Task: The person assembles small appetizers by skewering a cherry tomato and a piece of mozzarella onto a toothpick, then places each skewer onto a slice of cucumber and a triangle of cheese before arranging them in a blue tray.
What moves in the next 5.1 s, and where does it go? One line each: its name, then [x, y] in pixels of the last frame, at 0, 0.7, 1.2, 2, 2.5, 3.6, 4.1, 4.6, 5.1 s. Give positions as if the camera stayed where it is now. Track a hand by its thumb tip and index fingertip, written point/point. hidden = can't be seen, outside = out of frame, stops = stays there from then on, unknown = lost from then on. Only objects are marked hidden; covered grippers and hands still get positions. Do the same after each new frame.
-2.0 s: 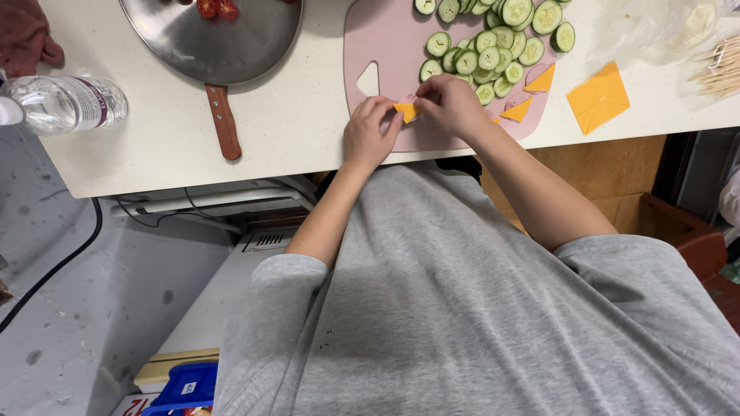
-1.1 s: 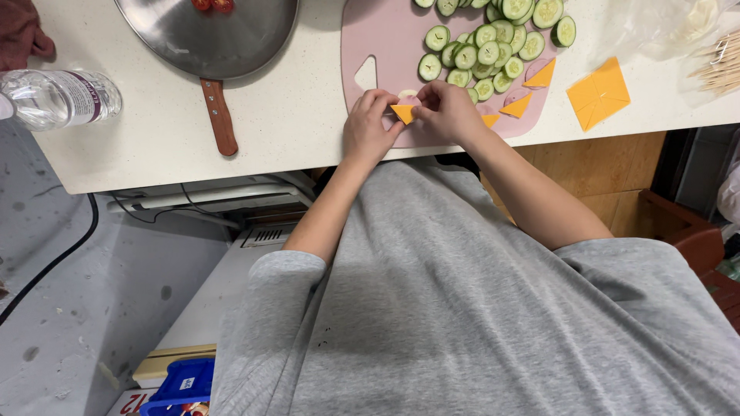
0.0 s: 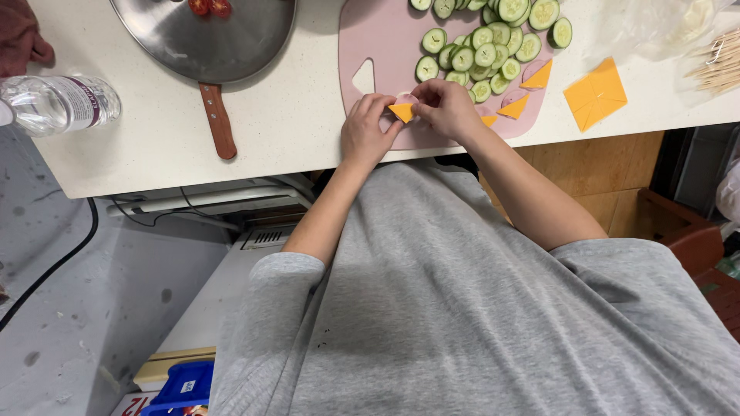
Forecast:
orange cheese triangle with ham: [401, 111] [422, 96] stops
round white slice: hidden hidden hidden hidden hidden [630, 38] [515, 94] [423, 97] [414, 92]
round white slice: hidden hidden hidden hidden hidden [625, 27] [448, 119] [381, 116] hidden
clear plastic bag of white slices: [665, 23] [665, 23] [665, 23] outside outside outside outside stops
left hand: [401, 124]/[393, 102] [406, 130]/[390, 101] [456, 73]/[453, 66] outside [655, 30]/outside [604, 25]/[606, 13] [448, 116]/[437, 95] [388, 117]/[378, 100] [400, 104]/[398, 90]
right hand: [414, 107]/[415, 98] [436, 109]/[439, 99] [603, 72]/[612, 60] [722, 11]/outside outside outside [512, 84]/[508, 84] [431, 89]/[433, 84] [423, 87]/[427, 84]

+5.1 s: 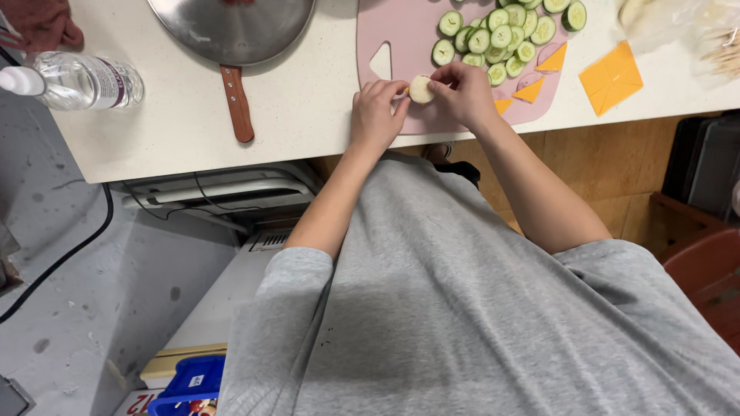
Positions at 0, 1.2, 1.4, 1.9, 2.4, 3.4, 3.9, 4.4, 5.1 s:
round white slice: [422, 89] [458, 72] stops
clear packet of wooden picks: [723, 49] [723, 49] [723, 49] [725, 38] [737, 23] stops
wooden toothpick: hidden hidden hidden hidden hidden [580, 2] [447, 25] [426, 18] [435, 29]
red cherry tomato half: hidden hidden hidden hidden hidden hidden outside [404, 11] [419, 18]
left hand: [407, 101]/[406, 87] [583, 53]/[590, 36] [654, 58]/[660, 43] [718, 71]/[718, 63] [716, 70]/[713, 61] [315, 3]/outside outside [393, 11]/outside [416, 24]/[428, 3]
right hand: [431, 84]/[435, 81] [717, 48]/[724, 44] outside outside outside [592, 2]/[582, 2] [453, 33]/[447, 36] [439, 26]/[440, 22] [442, 37]/[443, 33]

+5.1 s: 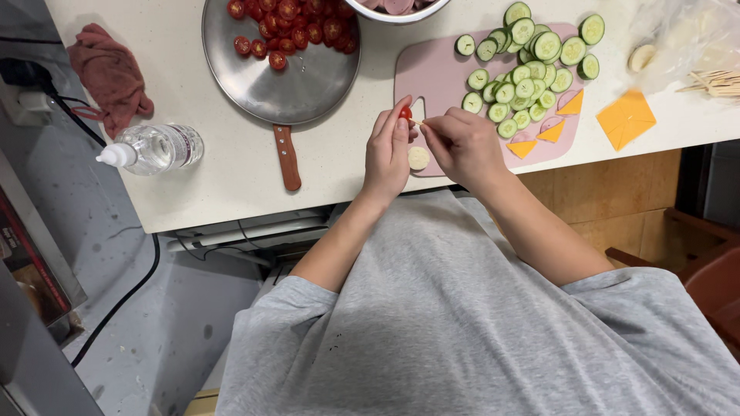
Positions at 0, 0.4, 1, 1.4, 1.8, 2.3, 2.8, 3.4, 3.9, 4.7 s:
wooden toothpick: [419, 125] [418, 123] [424, 120] [425, 123] [426, 128] [448, 130] [481, 128] [466, 136] [463, 134] [460, 133]
red cherry tomato half: [406, 113] [407, 115] [405, 112] [406, 114] [413, 121] [431, 128] [464, 131] [455, 138] [451, 137] [450, 133]
left hand: [402, 120]/[413, 100] [405, 122]/[415, 102] [394, 112]/[411, 96] [396, 113]/[418, 102] [408, 122]/[428, 114] [422, 126]/[441, 120] [405, 132]/[408, 120] stops
right hand: [425, 130]/[425, 127] [425, 130]/[425, 128] [441, 128]/[441, 130] [441, 132]/[443, 130] [437, 137]/[439, 134] [443, 134]/[441, 131] [476, 129]/[474, 126] [464, 138]/[462, 134] [459, 137]/[460, 134] [454, 135]/[455, 132]

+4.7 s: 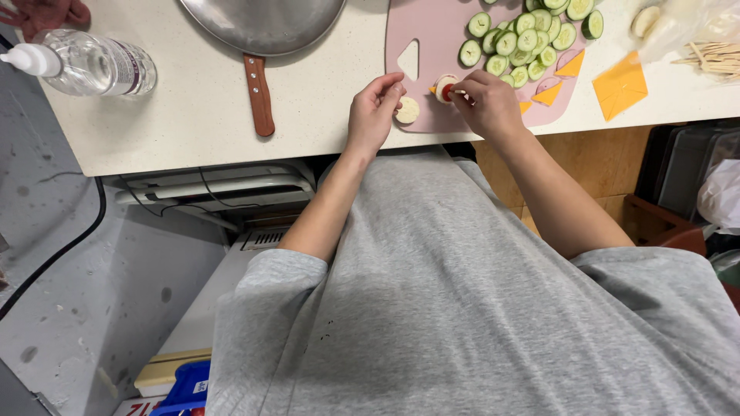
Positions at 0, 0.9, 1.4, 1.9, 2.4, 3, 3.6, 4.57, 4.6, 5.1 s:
orange cheese triangle with ham: [432, 89] [441, 85] [459, 72] [456, 78] [453, 74] hidden hidden [449, 69] [452, 68] hidden
round white slice: [445, 89] [452, 86] [468, 72] [466, 75] [464, 73] hidden hidden [461, 65] [464, 65] [537, 86]
white round base with cucumber: hidden [438, 92] [446, 79] [456, 81] hidden hidden hidden hidden hidden hidden
wooden toothpick: [459, 92] [473, 80] [492, 60] [482, 69] [478, 70] [466, 71] [465, 76] [476, 63] [478, 61] [551, 80]
red cherry tomato half: [449, 91] [458, 86] [473, 70] [469, 75] [466, 73] [453, 72] hidden [465, 68] [467, 66] [536, 83]
left hand: [400, 87]/[403, 75] [410, 84]/[410, 72] [421, 70]/[418, 57] [425, 73]/[421, 60] [436, 67]/[432, 54] [452, 78]/[456, 61] [459, 73]/[463, 68] [433, 67]/[434, 53] [434, 67]/[434, 53] [515, 78]/[523, 68]
right hand: [453, 94]/[454, 91] [461, 84]/[465, 83] [480, 65]/[480, 65] [475, 77]/[475, 70] [471, 81]/[470, 72] [462, 77]/[460, 68] [460, 81]/[462, 70] [453, 85]/[462, 50] [455, 84]/[463, 49] [525, 108]/[530, 61]

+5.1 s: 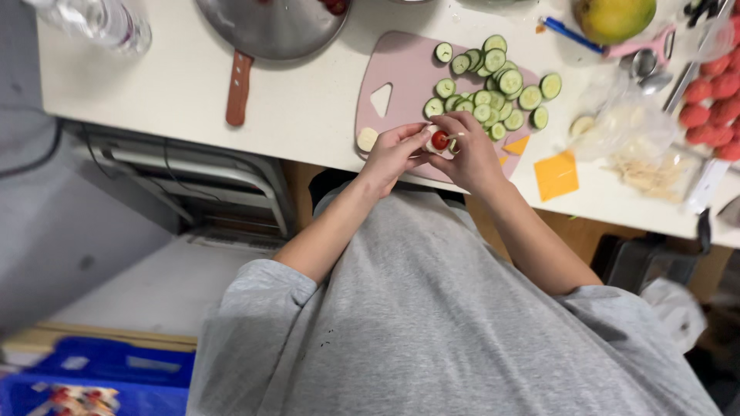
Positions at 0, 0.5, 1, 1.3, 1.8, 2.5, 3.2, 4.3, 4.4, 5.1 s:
round white slice: [436, 140] [443, 201] [429, 273] [415, 316] [413, 357] [310, 381] [351, 181] [362, 115] [363, 115] [326, 158]
wooden toothpick: [451, 141] [450, 186] [434, 240] [415, 277] [400, 311] [319, 338] [380, 172] hidden hidden [347, 144]
red cherry tomato half: [439, 140] [451, 223] [439, 315] [424, 370] outside outside [341, 201] [355, 124] [356, 123] [312, 176]
left hand: [424, 131]/[435, 128] [428, 182]/[439, 171] [412, 237]/[421, 220] [396, 274]/[402, 254] [390, 328]/[392, 302] [303, 354]/[300, 329] [367, 157]/[375, 146] [374, 107]/[381, 102] [374, 108]/[381, 102] [328, 146]/[338, 134]
right hand: [427, 157]/[434, 118] [446, 191]/[446, 186] [432, 245]/[432, 243] [417, 282]/[416, 281] [426, 309]/[412, 305] [331, 367]/[306, 357] [379, 186]/[377, 180] [396, 120]/[394, 120] [396, 119]/[397, 119] [349, 177]/[331, 136]

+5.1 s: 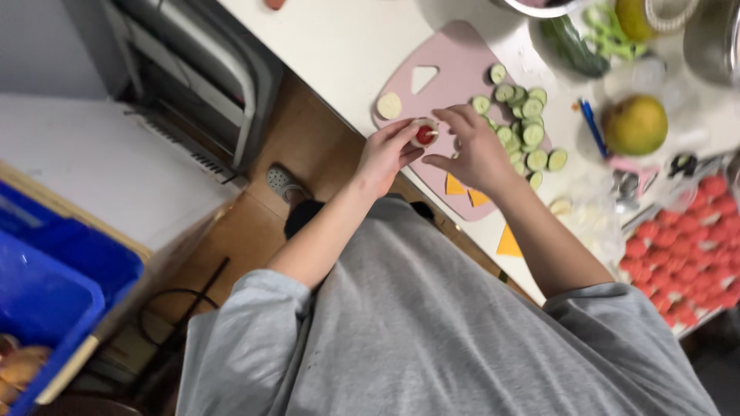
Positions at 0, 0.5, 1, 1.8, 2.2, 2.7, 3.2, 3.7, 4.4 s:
orange cheese triangle with ham: hidden hidden hidden [155, 317] [135, 287] hidden hidden hidden hidden
round white slice: [423, 132] [305, 251] [183, 381] [139, 360] [123, 317] [75, 355] [75, 355] [75, 355] hidden
round white slice: [388, 105] [388, 105] [388, 105] [388, 105] [388, 105] [388, 105] [388, 105] [388, 105] [500, 114]
wooden toothpick: [432, 133] [319, 214] [201, 324] [164, 303] [149, 274] [116, 308] hidden hidden hidden
red cherry tomato half: [424, 135] [286, 291] outside outside [80, 382] outside outside hidden hidden
left hand: [411, 127]/[422, 122] [304, 226]/[315, 209] [191, 339]/[209, 310] [161, 386]/[167, 353] [169, 403]/[174, 376] [187, 397]/[192, 370] [329, 321]/[339, 302] [476, 185]/[470, 169] [479, 131]/[499, 112]
right hand: [425, 163]/[432, 116] [321, 249]/[305, 216] [219, 353]/[190, 323] [177, 325]/[157, 302] [162, 289]/[142, 271] [161, 313]/[135, 293] [370, 294]/[378, 270] [537, 226]/[546, 218] [526, 133]/[553, 116]

